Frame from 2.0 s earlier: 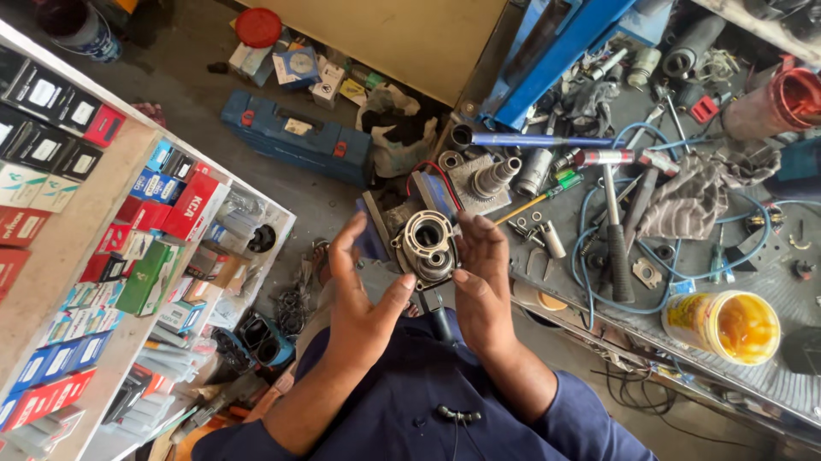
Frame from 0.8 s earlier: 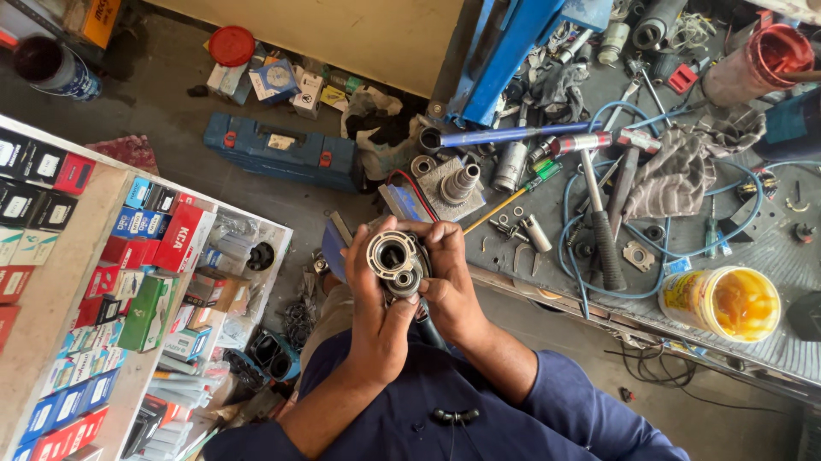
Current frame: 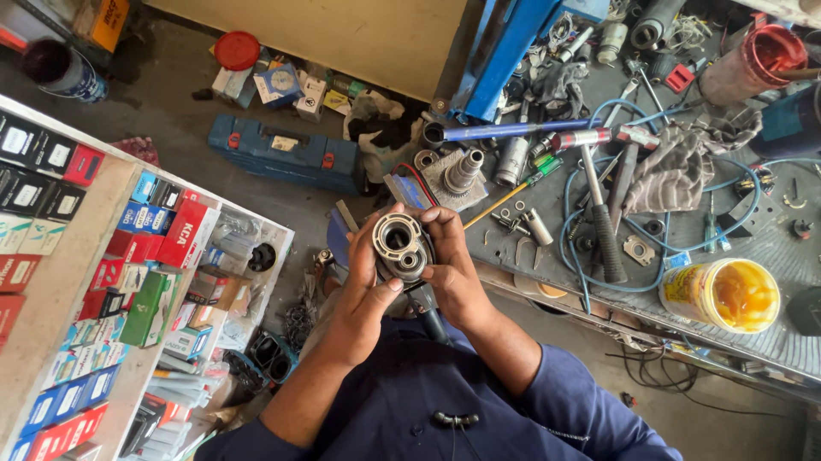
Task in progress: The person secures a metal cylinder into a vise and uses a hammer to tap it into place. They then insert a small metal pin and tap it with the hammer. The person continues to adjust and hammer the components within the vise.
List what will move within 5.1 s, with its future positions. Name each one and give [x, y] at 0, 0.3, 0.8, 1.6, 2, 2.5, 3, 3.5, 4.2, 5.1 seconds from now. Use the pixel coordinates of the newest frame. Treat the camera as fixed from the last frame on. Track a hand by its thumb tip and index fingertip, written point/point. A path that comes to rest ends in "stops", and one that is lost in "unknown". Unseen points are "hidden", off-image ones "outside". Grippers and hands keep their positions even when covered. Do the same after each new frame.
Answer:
red-faced mallet with steel shaft: [595, 192] [595, 192] [595, 192] [595, 192] [602, 173] [691, 154] outside [769, 221] [520, 266] [550, 236]
short steel socket: hidden hidden hidden hidden hidden hidden hidden [408, 237] [404, 246] [424, 242]
metal cylinder gear housing: [400, 245] [401, 247] [413, 242] [420, 248] [417, 260] stops
left hand: [399, 279]/[389, 210] [407, 284]/[401, 222] [412, 287]/[403, 215] [398, 299]/[395, 247] [473, 333]/[486, 328] [576, 154]/[574, 142] [598, 136]/[600, 127] [425, 263]/[417, 211] [422, 267]/[418, 222] [429, 263]/[426, 224]
right hand: [425, 272]/[424, 213] [425, 276]/[425, 218] [442, 274]/[443, 221] [507, 295]/[526, 262] [601, 240]/[624, 209] [681, 220]/[686, 221] [816, 285]/[784, 259] [721, 286]/[691, 264] [588, 351]/[587, 285] [628, 341]/[623, 260]

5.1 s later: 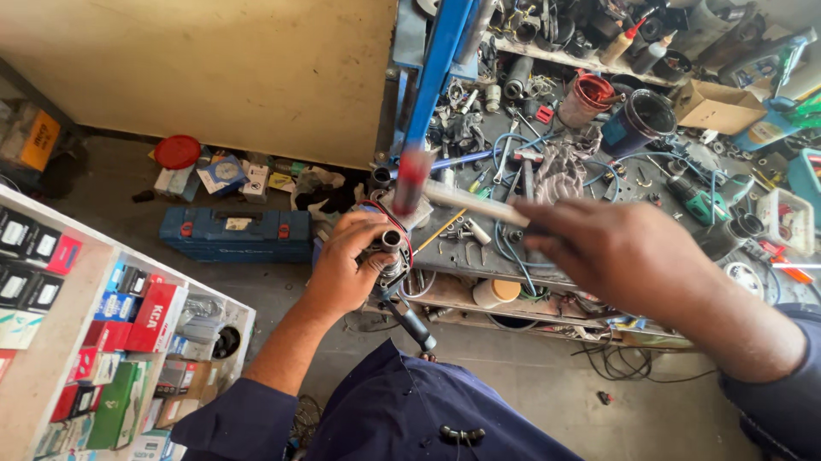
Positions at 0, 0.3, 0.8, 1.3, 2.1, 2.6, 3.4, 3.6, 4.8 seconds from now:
red-faced mallet with steel shaft: [472, 204] [448, 230] [449, 222] [485, 162] [467, 215] [478, 212] [474, 197] [452, 229] [530, 212]
short steel socket: [390, 242] [386, 247] [383, 246] [386, 234] [383, 236] [389, 240] [389, 236] [388, 243] [355, 279]
left hand: [397, 257]/[389, 228] [400, 258]/[392, 232] [403, 259]/[397, 240] [395, 253]/[399, 217] [395, 254]/[386, 216] [401, 256]/[387, 226] [396, 249]/[389, 222] [397, 250]/[391, 218] [368, 280]/[355, 261]
right hand: [534, 251]/[518, 205] [508, 273]/[483, 228] [509, 262]/[485, 216] [525, 226]/[522, 173] [516, 258]/[502, 206] [524, 254]/[513, 203] [536, 244]/[518, 194] [519, 263]/[484, 220] [534, 267]/[517, 245]

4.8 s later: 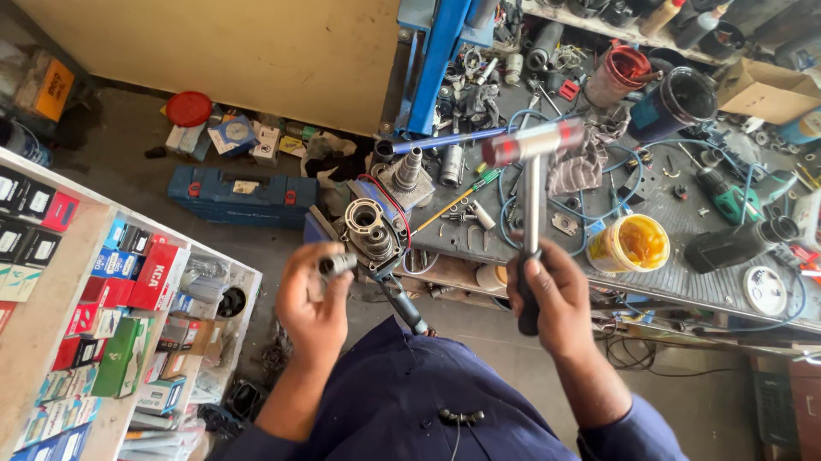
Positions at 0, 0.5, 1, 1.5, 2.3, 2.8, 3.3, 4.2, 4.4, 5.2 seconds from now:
red-faced mallet with steel shaft: [532, 205] [488, 255] [471, 265] [543, 266] [472, 260] [553, 228] [508, 243] [351, 331] [347, 336] [340, 285]
short steel socket: [336, 265] [385, 272] [386, 257] [392, 250] [393, 250] hidden hidden hidden hidden hidden
left hand: [351, 266]/[338, 245] [395, 271]/[376, 254] [395, 259]/[380, 240] [407, 256]/[384, 239] [400, 256]/[386, 243] [304, 267]/[288, 247] [256, 323]/[246, 316] outside outside outside
right hand: [532, 264]/[517, 238] [511, 295]/[507, 267] [516, 292]/[505, 256] [537, 284]/[535, 275] [528, 306]/[511, 275] [538, 292]/[538, 268] [480, 295]/[490, 277] [387, 332]/[372, 317] [386, 334]/[373, 321] [363, 295]/[354, 277]

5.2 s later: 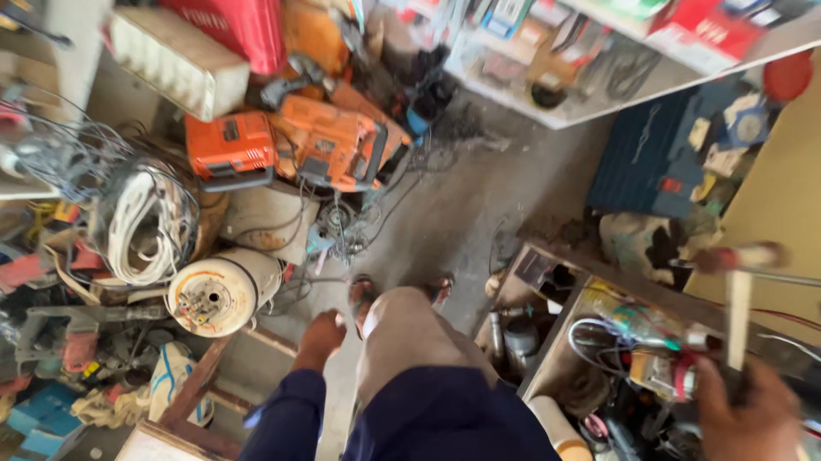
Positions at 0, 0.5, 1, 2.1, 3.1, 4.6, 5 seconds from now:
red-faced mallet with steel shaft: [738, 314] hidden hidden [722, 328] outside outside outside
short steel socket: hidden hidden hidden [540, 196] outside outside outside
left hand: [352, 318]/[346, 304] [368, 230]/[367, 228] [372, 211]/[366, 206] [579, 197]/[579, 172] outside outside outside
right hand: [716, 343]/[745, 335] [365, 242]/[375, 239] [380, 265]/[389, 261] [688, 383]/[701, 367] outside outside outside

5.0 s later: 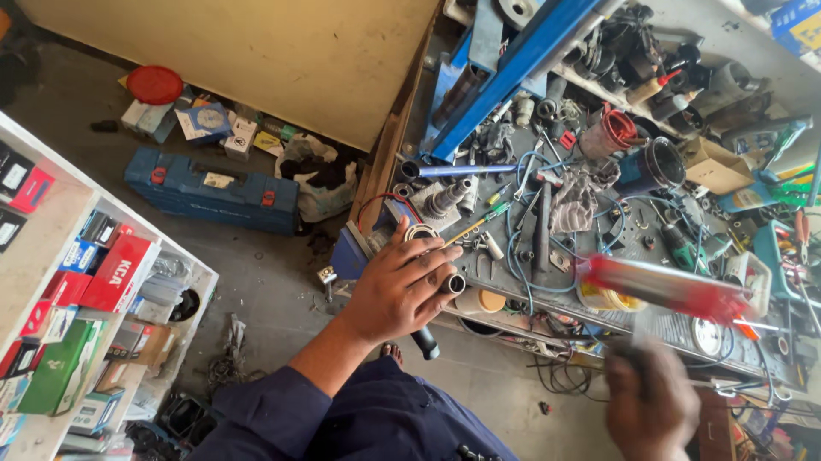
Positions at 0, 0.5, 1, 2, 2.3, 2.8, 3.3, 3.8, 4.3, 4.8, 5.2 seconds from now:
red-faced mallet with steel shaft: [648, 318] [727, 357] [776, 368] [515, 317] [511, 294] [498, 263] [486, 255] [489, 254] [574, 210] [590, 211] [590, 211]
short steel socket: [454, 284] [454, 285] [458, 285] [361, 333] [381, 342] [432, 334] [424, 332] [438, 322] [480, 291] [464, 223] [469, 226]
left hand: [450, 293]/[449, 273] [449, 296]/[449, 277] [453, 293]/[452, 275] [371, 344]/[371, 321] [402, 334]/[397, 304] [423, 317]/[425, 275] [415, 308]/[414, 270] [433, 325]/[407, 265] [488, 293]/[474, 289] [464, 239]/[463, 231] [492, 273]/[488, 240]
right hand: [615, 354]/[617, 343] [643, 364]/[658, 343] [671, 386]/[675, 362] [500, 353]/[492, 346] [495, 335]/[490, 323] [494, 308]/[488, 295] [484, 297]/[478, 284] [487, 298]/[486, 278] [555, 246]/[576, 218] [485, 258]/[485, 243] [505, 255]/[503, 245]

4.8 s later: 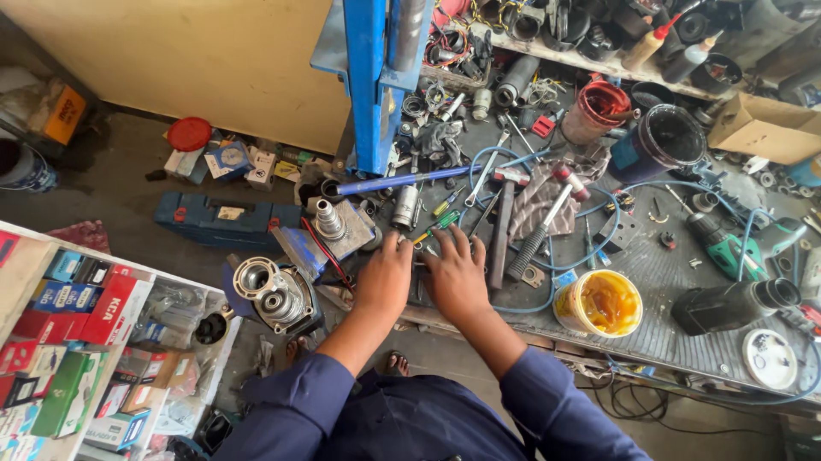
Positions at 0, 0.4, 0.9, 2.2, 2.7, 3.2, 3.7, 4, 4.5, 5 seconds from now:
metal cylinder gear housing: [266, 288] [266, 288] [266, 288] [275, 297] [273, 294] [274, 298] [274, 302] [260, 299] [254, 295] [284, 292]
small metal pin: hidden [424, 256] [370, 319] [386, 305] [341, 295] [276, 282] [279, 282] [273, 290] [261, 297] [282, 310]
left hand: [402, 259]/[403, 249] [407, 300]/[397, 262] [246, 339]/[253, 311] [282, 311]/[233, 304] [272, 308]/[236, 307] [225, 313]/[237, 296] [233, 308]/[240, 295] [238, 296]/[224, 287] [272, 341]/[223, 249] [301, 329]/[262, 261]
right hand: [427, 278]/[425, 262] [431, 276]/[427, 264] [380, 342]/[376, 294] [390, 315]/[386, 287] [331, 325]/[325, 294] [286, 284]/[279, 275] [287, 285]/[283, 274] [288, 302]/[275, 282] [272, 298]/[271, 284] [300, 302]/[296, 307]

